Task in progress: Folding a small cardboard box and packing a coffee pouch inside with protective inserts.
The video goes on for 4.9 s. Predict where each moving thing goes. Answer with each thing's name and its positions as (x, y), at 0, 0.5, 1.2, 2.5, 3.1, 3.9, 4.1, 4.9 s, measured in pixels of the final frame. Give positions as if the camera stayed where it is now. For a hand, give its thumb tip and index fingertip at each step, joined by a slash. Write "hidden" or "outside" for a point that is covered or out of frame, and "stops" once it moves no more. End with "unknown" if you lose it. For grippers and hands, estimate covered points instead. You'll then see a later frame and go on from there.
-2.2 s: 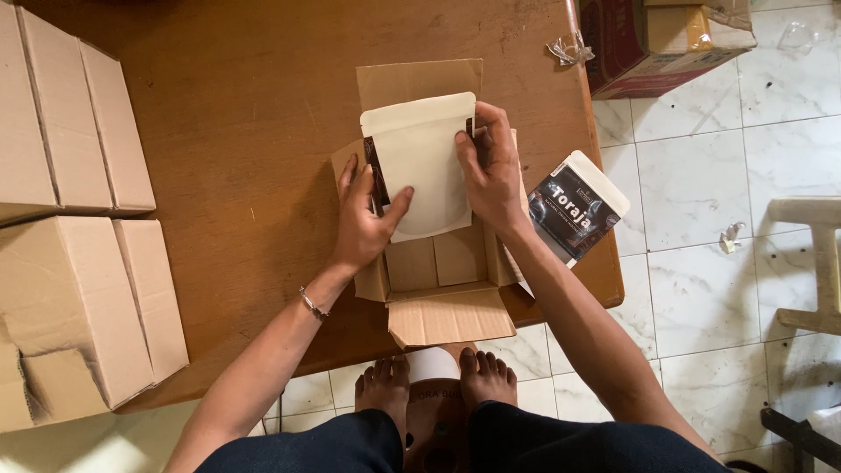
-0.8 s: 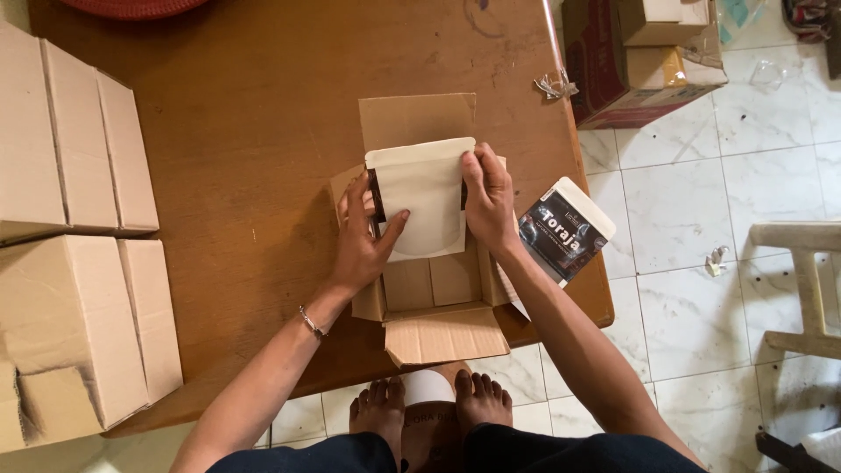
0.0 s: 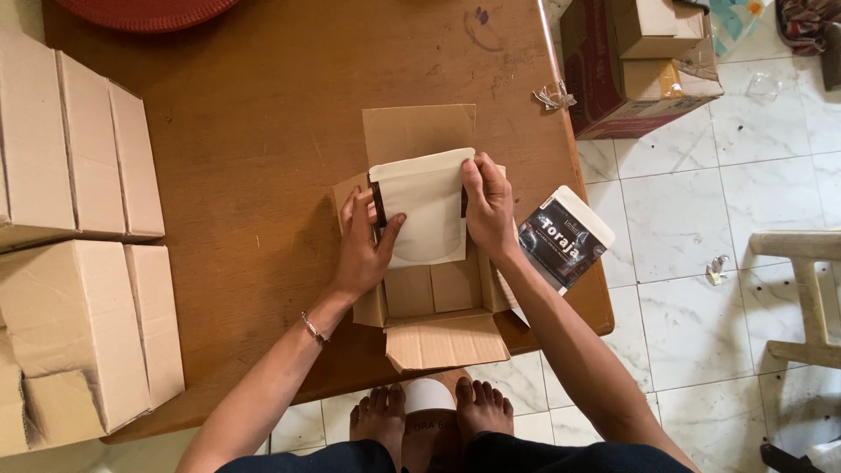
left hand: (404, 219)/(386, 196) (403, 218)/(387, 203) (404, 216)/(387, 210) (405, 219)/(394, 216) stops
right hand: (472, 161)/(461, 180) (464, 165)/(461, 182) (450, 174)/(461, 183) (452, 171)/(456, 187) (463, 167)/(455, 183) (463, 166)/(457, 182) (464, 166)/(456, 182) (471, 164)/(460, 183)

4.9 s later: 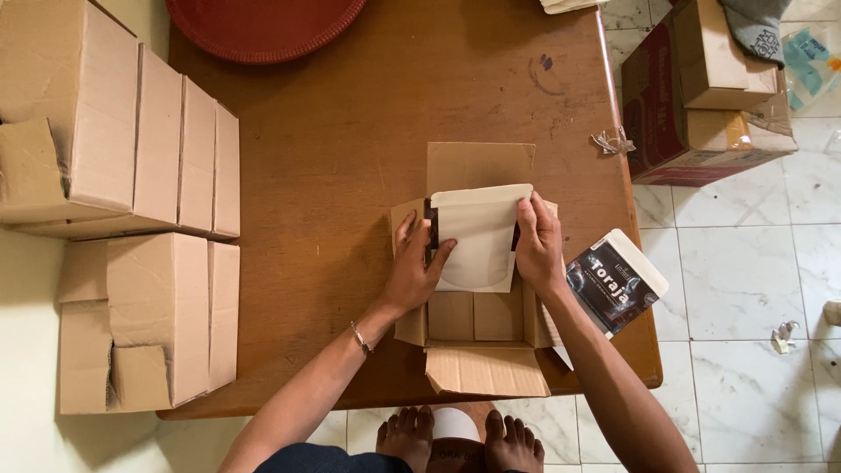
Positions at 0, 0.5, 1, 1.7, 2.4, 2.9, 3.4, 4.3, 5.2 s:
cream and black folding coffee carton: (476, 238) (475, 239) (474, 235) (473, 235) (467, 224) (466, 223) (465, 231) stops
left hand: (455, 242)/(443, 244) (456, 241)/(443, 244) (458, 241)/(441, 239) (446, 198)/(436, 160) (453, 198)/(436, 180) (459, 197)/(438, 180) (457, 205)/(432, 181) (459, 208)/(428, 179) (446, 208)/(434, 179)
right hand: (526, 199)/(513, 216) (488, 210)/(502, 210) (488, 217)/(515, 187) (508, 206)/(517, 201) (468, 217)/(506, 195) (471, 213)/(503, 190) (471, 220)/(505, 194) (493, 223)/(521, 171) (522, 206)/(513, 177)

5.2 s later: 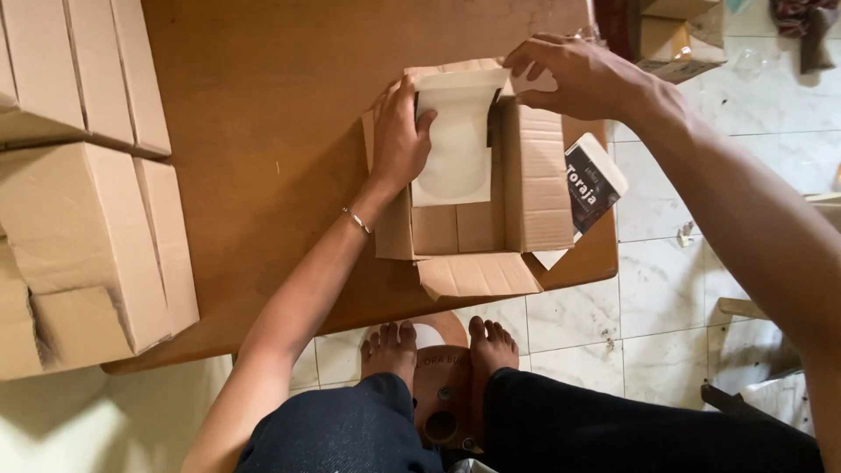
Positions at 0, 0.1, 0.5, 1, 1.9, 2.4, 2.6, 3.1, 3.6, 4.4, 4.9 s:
cream and black folding coffee carton: (455, 137) (456, 138) (462, 150) (461, 161) (455, 163) (458, 164) (459, 163) (458, 158) (458, 162) (464, 153) (452, 155)
left hand: (430, 110)/(415, 74) (430, 110)/(415, 75) (450, 104)/(441, 85) (449, 115)/(444, 110) (457, 109)/(451, 109) (461, 105)/(456, 109) (459, 102)/(454, 109) (453, 103)/(448, 108) (455, 110)/(452, 111) (443, 106)/(440, 100) (422, 124)/(409, 118)
right hand: (520, 100)/(510, 67) (513, 103)/(500, 64) (498, 106)/(513, 101) (502, 125)/(509, 116) (480, 124)/(484, 120) (471, 118)/(477, 124) (474, 113)/(475, 124) (445, 121)/(480, 128) (491, 121)/(486, 123) (597, 111)/(588, 80) (529, 132)/(518, 77)

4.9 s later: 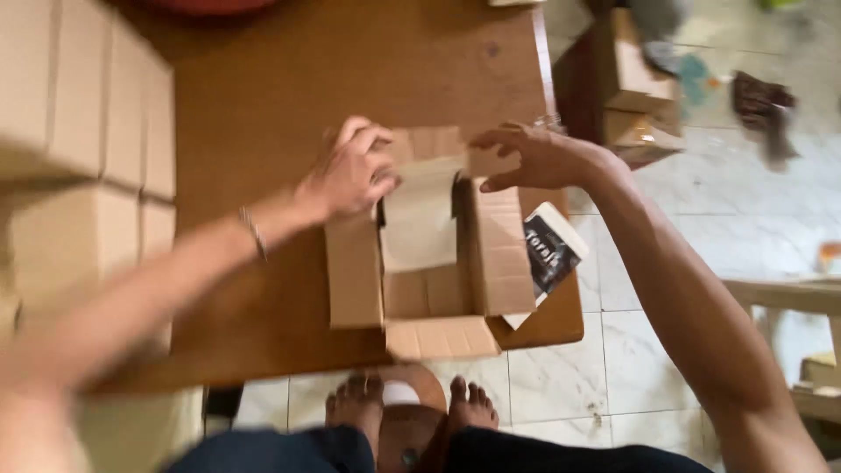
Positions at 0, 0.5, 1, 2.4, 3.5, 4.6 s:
cream and black folding coffee carton: (420, 213) (427, 213) (418, 215) (422, 227) (413, 234) (417, 248)
left hand: (395, 186)/(385, 180) (396, 181)/(386, 172) (389, 180)/(392, 165) (408, 183)/(405, 174) (387, 180)/(380, 181) (399, 210)/(386, 203)
right hand: (483, 196)/(477, 152) (457, 175)/(456, 170) (450, 180)/(442, 168) (432, 185)/(441, 179) (418, 194)/(439, 183) (404, 193)/(399, 192)

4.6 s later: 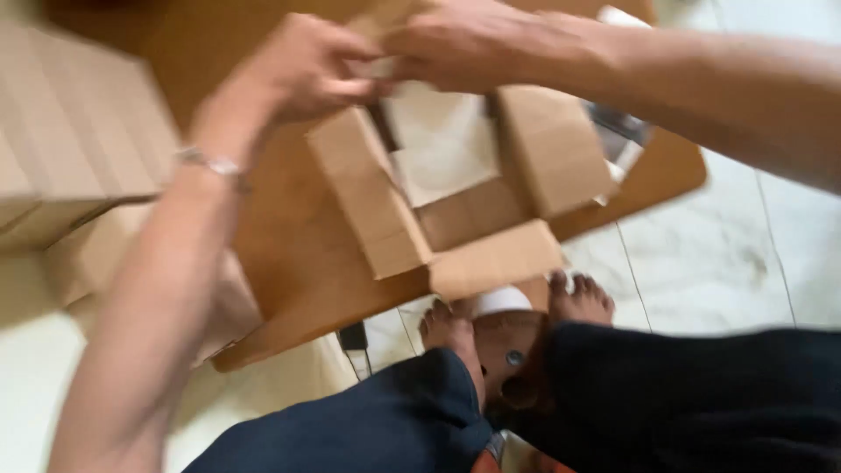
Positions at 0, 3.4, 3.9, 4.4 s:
cream and black folding coffee carton: (438, 135) (413, 91) (410, 93) (410, 98)
left hand: (390, 92)/(373, 88) (366, 65)/(355, 57) (366, 82)/(361, 53) (367, 84)/(361, 49)

